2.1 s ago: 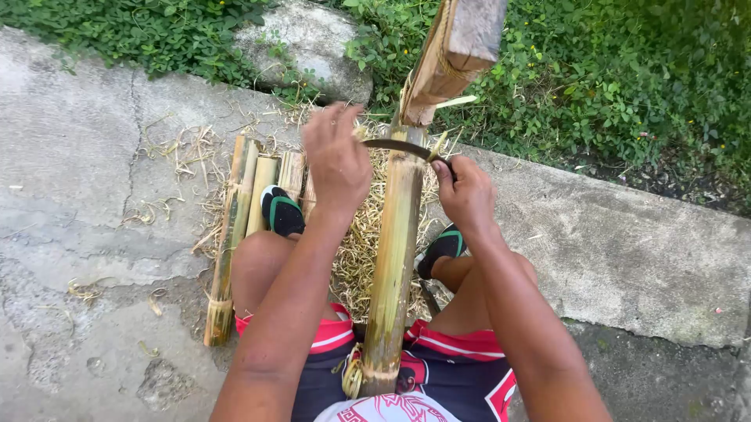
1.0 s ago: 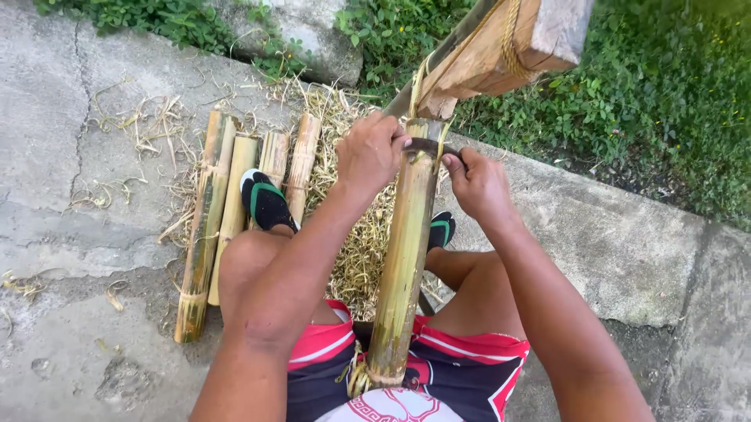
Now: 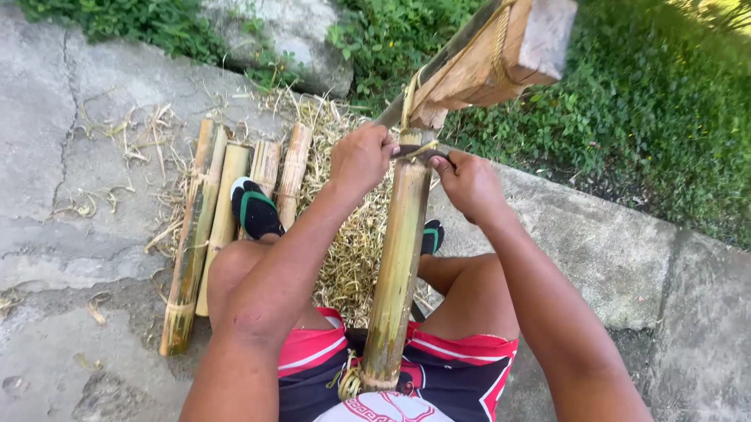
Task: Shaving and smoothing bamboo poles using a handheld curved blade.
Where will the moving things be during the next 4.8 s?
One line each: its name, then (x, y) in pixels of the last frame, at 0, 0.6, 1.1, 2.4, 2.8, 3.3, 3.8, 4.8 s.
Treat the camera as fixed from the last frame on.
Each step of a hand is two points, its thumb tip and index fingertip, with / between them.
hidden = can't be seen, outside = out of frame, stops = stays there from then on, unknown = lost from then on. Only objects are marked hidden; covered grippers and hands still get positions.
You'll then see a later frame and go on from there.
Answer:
curved dark metal blade: (422, 151) (429, 140) (431, 163) (427, 180) (436, 141) (423, 195) (440, 139) (440, 138)
left hand: (396, 145)/(386, 149) (404, 127)/(396, 128) (406, 153)/(395, 154) (401, 171)/(395, 169) (413, 131)/(403, 129) (407, 161)/(391, 165) (425, 122)/(415, 119) (424, 122)/(419, 120)
right hand: (434, 158)/(450, 173) (442, 147)/(455, 162) (443, 176)/(445, 192) (438, 188)/(442, 206) (443, 150)/(452, 163) (432, 206)/(436, 219) (447, 148)/(450, 162) (442, 152)/(441, 167)

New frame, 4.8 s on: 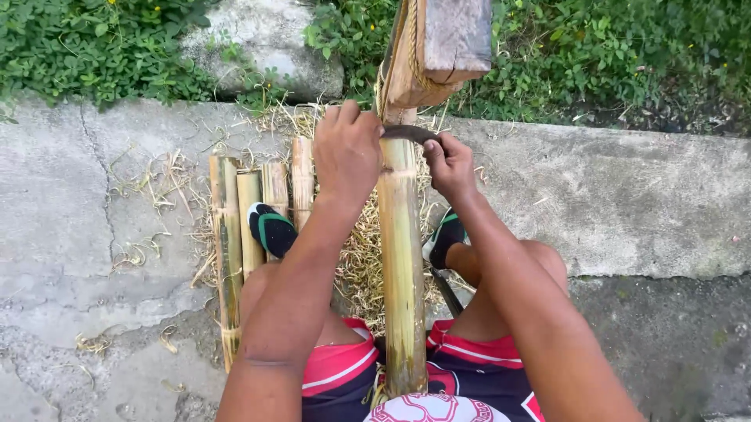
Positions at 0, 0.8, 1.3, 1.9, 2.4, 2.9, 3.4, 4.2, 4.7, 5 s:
curved dark metal blade: (413, 132) (412, 195) (411, 127) (421, 200) (424, 220) (427, 330) (411, 169) (426, 249) (420, 221) (415, 213)
thick green bamboo pole: (401, 264) (401, 264) (401, 264) (401, 264) (401, 264) (401, 264) (401, 264) (401, 264) (401, 266) (407, 280)
left hand: (380, 126)/(374, 126) (372, 181)/(367, 191) (382, 119)/(375, 117) (388, 198)/(381, 196) (394, 220)/(386, 222) (387, 348)/(386, 352) (377, 169)/(369, 172) (352, 292)/(346, 278) (422, 302)/(406, 266) (404, 261)/(378, 230)
right hand: (427, 142)/(432, 157) (426, 197)/(436, 217) (425, 137)/(425, 153) (435, 204)/(436, 214) (435, 228)/(440, 236) (441, 322)/(451, 325) (429, 176)/(435, 186) (458, 272)/(451, 288) (449, 242)/(445, 257) (433, 223)/(440, 229)

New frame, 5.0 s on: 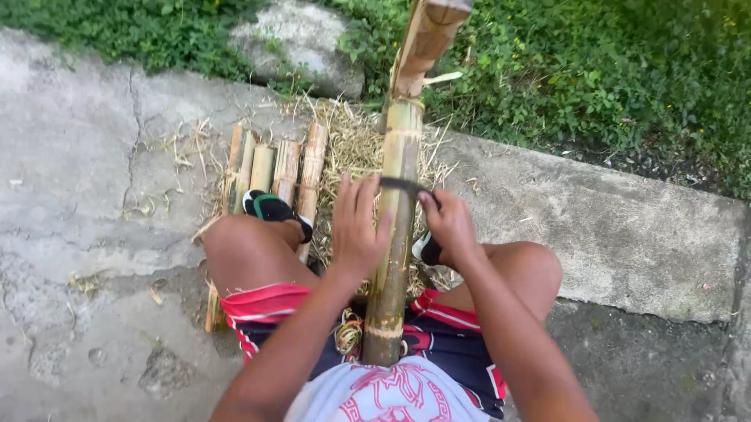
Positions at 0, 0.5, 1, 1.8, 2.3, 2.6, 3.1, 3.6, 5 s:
curved dark metal blade: (408, 186) (410, 120) (409, 193) (410, 126) (407, 169) (404, 224) (403, 200) (411, 130) (403, 154)
left hand: (391, 209)/(372, 179) (383, 114)/(385, 110) (381, 188)/(380, 183) (385, 120)/(381, 121) (382, 168)/(378, 166) (379, 220)/(374, 217) (375, 200)/(363, 199) (388, 128)/(374, 128) (380, 152)/(364, 155)
right hand: (423, 194)/(430, 204) (420, 127)/(429, 142) (420, 199)/(435, 209) (421, 133)/(431, 145) (417, 179)/(435, 189) (418, 230)/(433, 239) (415, 205)/(427, 216) (422, 137)/(432, 149) (415, 162)/(430, 174)

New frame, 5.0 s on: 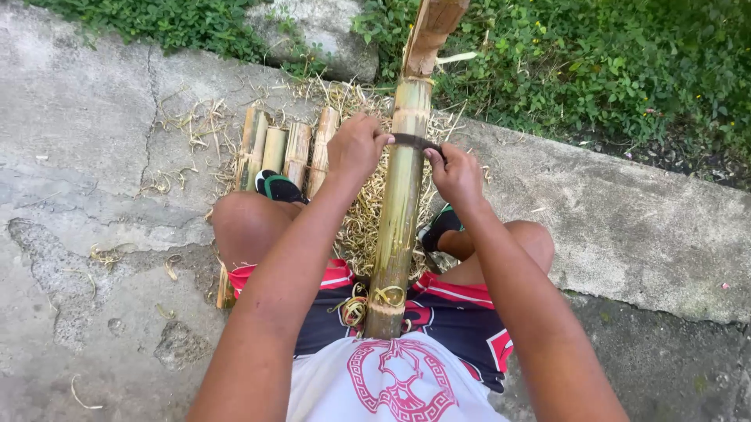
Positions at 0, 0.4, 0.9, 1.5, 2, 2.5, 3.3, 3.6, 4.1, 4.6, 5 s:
curved dark metal blade: (415, 141) (410, 226) (416, 184) (425, 142) (409, 247) (423, 156) (415, 205) (403, 276) (421, 127) (422, 105) (417, 124)
left hand: (393, 137)/(377, 140) (387, 224)/(371, 229) (394, 180)/(381, 178) (401, 138)/(386, 140) (385, 247)/(372, 253) (406, 151)/(392, 150) (394, 203)/(378, 204) (379, 281)/(367, 286) (401, 122)/(391, 112) (398, 100)/(387, 94) (395, 118)/(383, 107)
right hand: (427, 149)/(441, 163) (423, 231)/(439, 242) (430, 192)/(434, 202) (434, 151)/(443, 166) (421, 253)/(432, 261) (434, 164)/(436, 178) (425, 213)/(430, 227) (417, 271)/(417, 271) (432, 137)/(434, 151) (431, 112)/(438, 124) (427, 136)/(432, 149)

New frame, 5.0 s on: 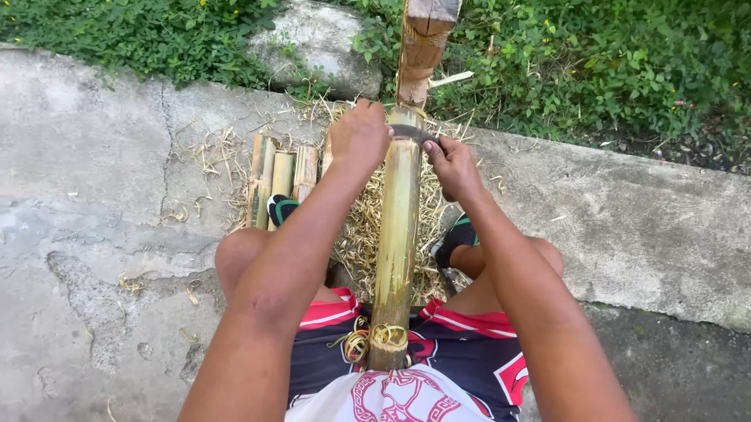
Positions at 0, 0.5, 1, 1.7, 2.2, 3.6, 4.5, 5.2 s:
curved dark metal blade: (415, 134) (416, 177) (417, 147) (415, 203) (420, 111) (420, 174) (421, 143) (424, 131)
left hand: (391, 130)/(378, 120) (394, 170)/(380, 162) (388, 142)/(376, 140) (387, 201)/(376, 201) (391, 103)/(385, 99) (412, 274)/(405, 248) (390, 135)/(389, 141) (400, 125)/(389, 131)
right hand: (427, 145)/(434, 157) (427, 188)/(432, 202) (429, 157)/(441, 170) (429, 209)/(441, 219) (432, 119)/(440, 133) (442, 191)/(445, 205) (433, 147)/(451, 159) (433, 132)/(453, 144)

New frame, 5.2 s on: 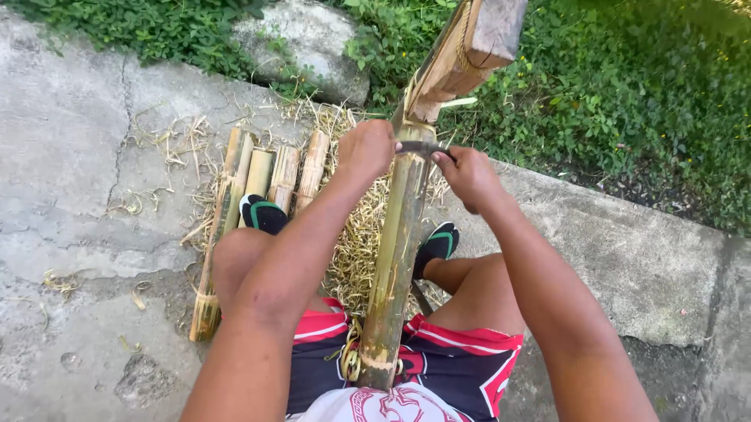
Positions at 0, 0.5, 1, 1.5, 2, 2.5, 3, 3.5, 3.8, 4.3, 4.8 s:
curved dark metal blade: (425, 148) (420, 187) (420, 142) (412, 216) (409, 264) (430, 140) (412, 250) (428, 186) (426, 193) (407, 316) (422, 164)
left hand: (401, 139)/(389, 142) (391, 179)/(383, 186) (393, 140)/(382, 145) (384, 213)/(375, 216) (377, 258)/(371, 262) (407, 133)/(396, 133) (386, 245)/(375, 249) (397, 176)/(388, 181) (395, 181)/(386, 189) (373, 310)/(368, 312) (392, 156)/(383, 158)
right hand: (436, 151)/(451, 164) (434, 197)/(447, 212) (431, 149)/(448, 162) (424, 225)/(442, 233) (425, 269)/(440, 277) (441, 149)/(455, 159) (425, 256)/(442, 263) (441, 195)/(451, 206) (437, 202)/(452, 217) (421, 319)/(432, 325) (434, 174)/(451, 187)

